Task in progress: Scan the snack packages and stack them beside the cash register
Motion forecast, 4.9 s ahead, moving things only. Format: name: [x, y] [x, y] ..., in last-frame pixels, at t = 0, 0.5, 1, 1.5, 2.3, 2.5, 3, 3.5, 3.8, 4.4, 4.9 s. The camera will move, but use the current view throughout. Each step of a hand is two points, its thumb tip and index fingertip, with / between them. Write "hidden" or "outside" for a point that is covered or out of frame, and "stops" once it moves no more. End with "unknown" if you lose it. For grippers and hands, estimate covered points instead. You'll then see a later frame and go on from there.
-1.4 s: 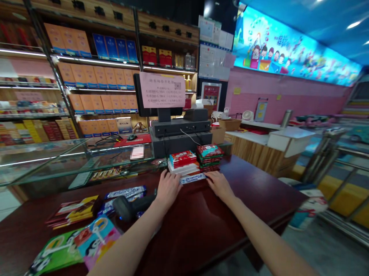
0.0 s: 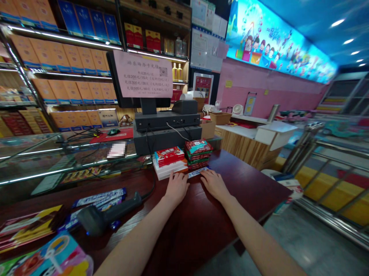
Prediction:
blue and white candy stick pack: [100, 197] [100, 197] [100, 197] [100, 197] [100, 197] [100, 197] [100, 197] [99, 198] [96, 195] [93, 187] [96, 184]
left hand: [188, 184]/[189, 176] [187, 185]/[188, 176] [175, 187]/[175, 180] [144, 184]/[146, 181] [80, 193]/[90, 189] [75, 197]/[87, 190] [75, 212]/[87, 202] [74, 210]/[89, 198] [77, 200]/[86, 189] [73, 193]/[77, 182] [70, 193]/[77, 182]
right hand: [203, 177]/[199, 173] [203, 177]/[200, 172] [195, 178]/[192, 175] [165, 181]/[163, 177] [123, 188]/[120, 187] [121, 190]/[117, 189] [117, 193]/[114, 192] [120, 194]/[115, 191] [121, 193]/[112, 187] [113, 186]/[112, 179] [116, 180]/[119, 182]

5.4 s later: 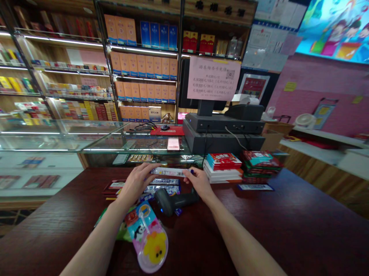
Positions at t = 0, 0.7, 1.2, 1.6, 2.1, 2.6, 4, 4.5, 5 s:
black handheld barcode scanner: [173, 202] [173, 202] [173, 202] [171, 201] [170, 194] [172, 181] [169, 197] stops
blue and white candy stick pack: [170, 172] [170, 174] [158, 167] [153, 164] [151, 163] [151, 162] [156, 161] [169, 170] [171, 172]
left hand: [157, 175]/[161, 166] [158, 179]/[161, 170] [144, 171]/[146, 166] [139, 170]/[141, 164] [137, 170]/[139, 163] [136, 169]/[138, 162] [141, 168]/[143, 162] [154, 173]/[157, 166] [158, 174]/[156, 166]
right hand: [183, 170]/[186, 178] [183, 170]/[185, 179] [183, 177]/[183, 178] [181, 211]/[172, 189] [182, 202]/[171, 187] [182, 190]/[174, 171] [177, 201]/[168, 181] [186, 171]/[187, 164] [187, 171]/[186, 170]

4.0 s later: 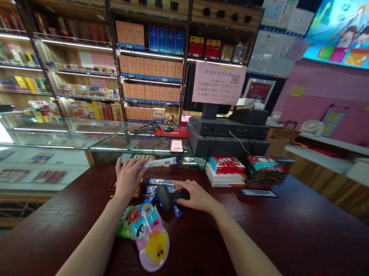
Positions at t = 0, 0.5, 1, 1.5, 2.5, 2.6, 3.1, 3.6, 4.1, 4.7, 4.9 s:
blue and white candy stick pack: [160, 162] [173, 171] [174, 172] [187, 174] [236, 184] [240, 184] [263, 197] [266, 199] stops
left hand: [145, 168]/[148, 161] [158, 173]/[161, 167] [161, 174]/[160, 167] [171, 174]/[169, 171] [216, 188]/[220, 190] [221, 189]/[226, 189] [241, 205]/[249, 197] [251, 207]/[256, 205] [253, 207]/[256, 204] [243, 200]/[249, 196] [238, 195]/[243, 193]
right hand: [179, 202]/[171, 182] [189, 172]/[190, 166] [190, 173]/[189, 171] [206, 176]/[203, 174] [252, 188]/[247, 181] [259, 190]/[253, 181] [290, 210]/[275, 197] [295, 213]/[279, 200] [293, 210]/[278, 198] [289, 207]/[273, 194] [281, 205]/[265, 192]

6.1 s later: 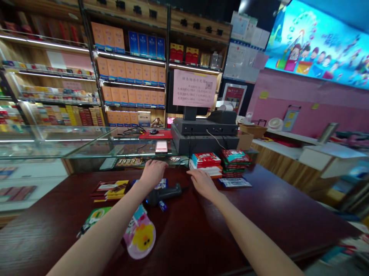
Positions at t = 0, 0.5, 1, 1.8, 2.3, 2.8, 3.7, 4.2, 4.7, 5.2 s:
black handheld barcode scanner: [161, 194] [161, 194] [161, 194] [161, 194] [161, 194] [161, 194] [158, 195] [157, 193] [157, 187] [158, 186]
blue and white candy stick pack: [160, 182] [160, 182] [160, 182] [156, 172] [158, 170] [156, 171] [148, 165] stops
left hand: [163, 167]/[168, 168] [142, 172]/[147, 172] [135, 179]/[138, 179] [140, 172]/[141, 170] [142, 171]/[142, 173] [142, 178]/[144, 170] [131, 170]/[134, 165] stops
right hand: [193, 177]/[187, 173] [173, 176]/[169, 174] [166, 178]/[163, 177] [172, 172]/[170, 172] [172, 173]/[173, 173] [173, 174]/[171, 173] [166, 201]/[160, 186] [167, 197]/[157, 184] [166, 194]/[156, 174] [166, 193]/[157, 172]

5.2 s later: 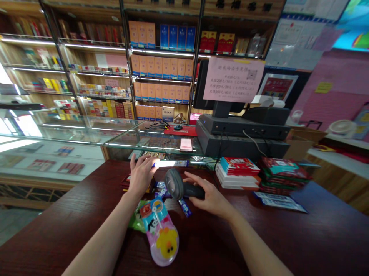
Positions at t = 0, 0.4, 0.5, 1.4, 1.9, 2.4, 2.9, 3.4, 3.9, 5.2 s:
black handheld barcode scanner: [183, 188] [182, 191] [181, 194] [182, 198] stops
blue and white candy stick pack: [171, 163] [172, 163] [172, 162] [174, 161] [184, 167] [186, 169] [191, 171] [202, 174] [226, 183] [276, 196]
left hand: [156, 167]/[160, 161] [156, 167]/[160, 159] [156, 167]/[160, 159] [158, 167]/[162, 159] [166, 169]/[169, 162] [171, 170]/[173, 162] [175, 169]/[175, 160] [186, 176]/[188, 168] [209, 185]/[212, 177] [259, 196]/[261, 195]
right hand: [193, 198]/[185, 174] [193, 201]/[184, 176] [193, 203]/[182, 179] [192, 206]/[182, 185] [207, 178]/[200, 166] [207, 176]/[203, 174] [209, 171]/[209, 167] [218, 182]/[217, 173] [244, 191]/[241, 184] [298, 202]/[292, 198]

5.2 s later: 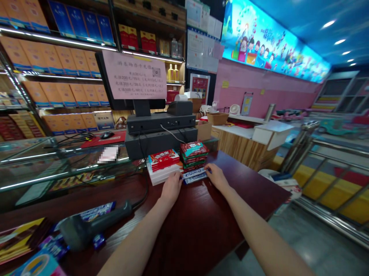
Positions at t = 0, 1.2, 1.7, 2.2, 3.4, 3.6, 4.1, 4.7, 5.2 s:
blue and white candy stick pack: [89, 215] [89, 215] [89, 215] [89, 215] [89, 215] [89, 215] [91, 206] [98, 200] [94, 194]
left hand: [181, 181]/[183, 178] [174, 183]/[180, 177] [162, 185]/[169, 179] [134, 183]/[143, 175] [53, 214]/[67, 213] [52, 220]/[62, 224] [63, 215]/[77, 213] [71, 210]/[84, 198] [67, 201]/[82, 190]
right hand: [208, 172]/[204, 171] [201, 177]/[195, 177] [196, 183]/[189, 181] [188, 180]/[180, 179] [115, 200]/[102, 207] [113, 204]/[100, 211] [114, 199]/[104, 204] [116, 196]/[109, 195] [115, 192]/[106, 187]

